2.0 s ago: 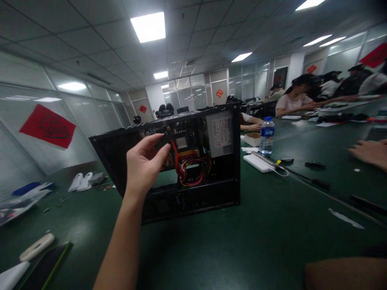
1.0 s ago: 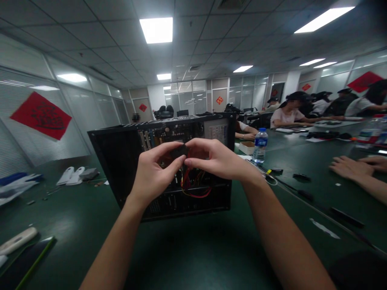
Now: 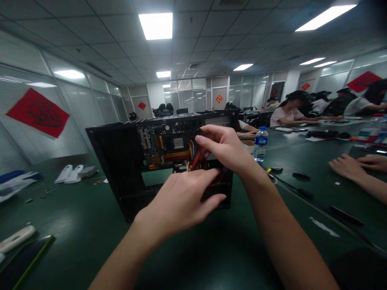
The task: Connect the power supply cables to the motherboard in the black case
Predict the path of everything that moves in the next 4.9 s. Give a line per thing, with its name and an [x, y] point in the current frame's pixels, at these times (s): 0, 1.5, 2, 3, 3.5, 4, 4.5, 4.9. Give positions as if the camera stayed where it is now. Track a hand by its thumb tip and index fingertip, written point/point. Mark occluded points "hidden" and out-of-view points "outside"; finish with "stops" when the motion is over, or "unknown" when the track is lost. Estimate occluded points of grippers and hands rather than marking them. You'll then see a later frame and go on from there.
multicolored power cable bundle with black connector: [197, 155] [191, 154] [192, 156] [192, 157] [182, 157] [178, 171] [181, 176] [182, 176]
left hand: [221, 198]/[220, 180] [189, 156]/[194, 163] [190, 153]/[191, 164] [190, 155]/[186, 169] [178, 150]/[174, 164] [173, 161]/[174, 170] [175, 170]/[175, 177] [176, 170]/[176, 177]
right hand: [194, 139]/[191, 139] [193, 144]/[194, 140] [197, 143]/[192, 143] [190, 150]/[189, 148] [189, 146]/[177, 136] [188, 163]/[185, 164] [188, 171]/[186, 170] [187, 172]/[186, 171]

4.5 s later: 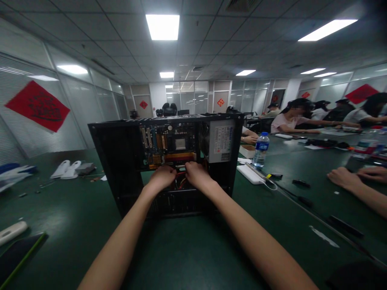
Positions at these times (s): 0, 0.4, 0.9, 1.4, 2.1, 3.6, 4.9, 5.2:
left hand: [175, 171]/[175, 178] [176, 171]/[176, 177] [178, 168]/[176, 171] [179, 170]/[177, 175] [178, 179]/[178, 176] [179, 172]/[177, 176] [178, 171]/[177, 173] [176, 167]/[177, 167]

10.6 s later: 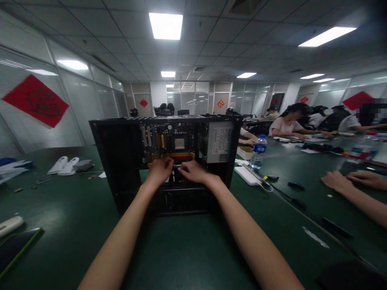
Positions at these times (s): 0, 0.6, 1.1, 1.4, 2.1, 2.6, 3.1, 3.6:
multicolored power cable bundle with black connector: [177, 175] [182, 180] [178, 164] [177, 163] [177, 174] [185, 169] [187, 166] [188, 168]
left hand: [173, 161]/[174, 163] [176, 166]/[177, 170] [171, 156]/[173, 161] [167, 154]/[168, 155] [171, 167]/[174, 152] [179, 171]/[174, 168] [176, 165]/[175, 158] [178, 166]/[176, 157]
right hand: [180, 171]/[181, 173] [185, 189]/[187, 188] [180, 154]/[182, 165] [180, 155]/[182, 167] [169, 161]/[175, 170] [177, 154]/[183, 164] [184, 151]/[187, 157] [182, 156]/[183, 162]

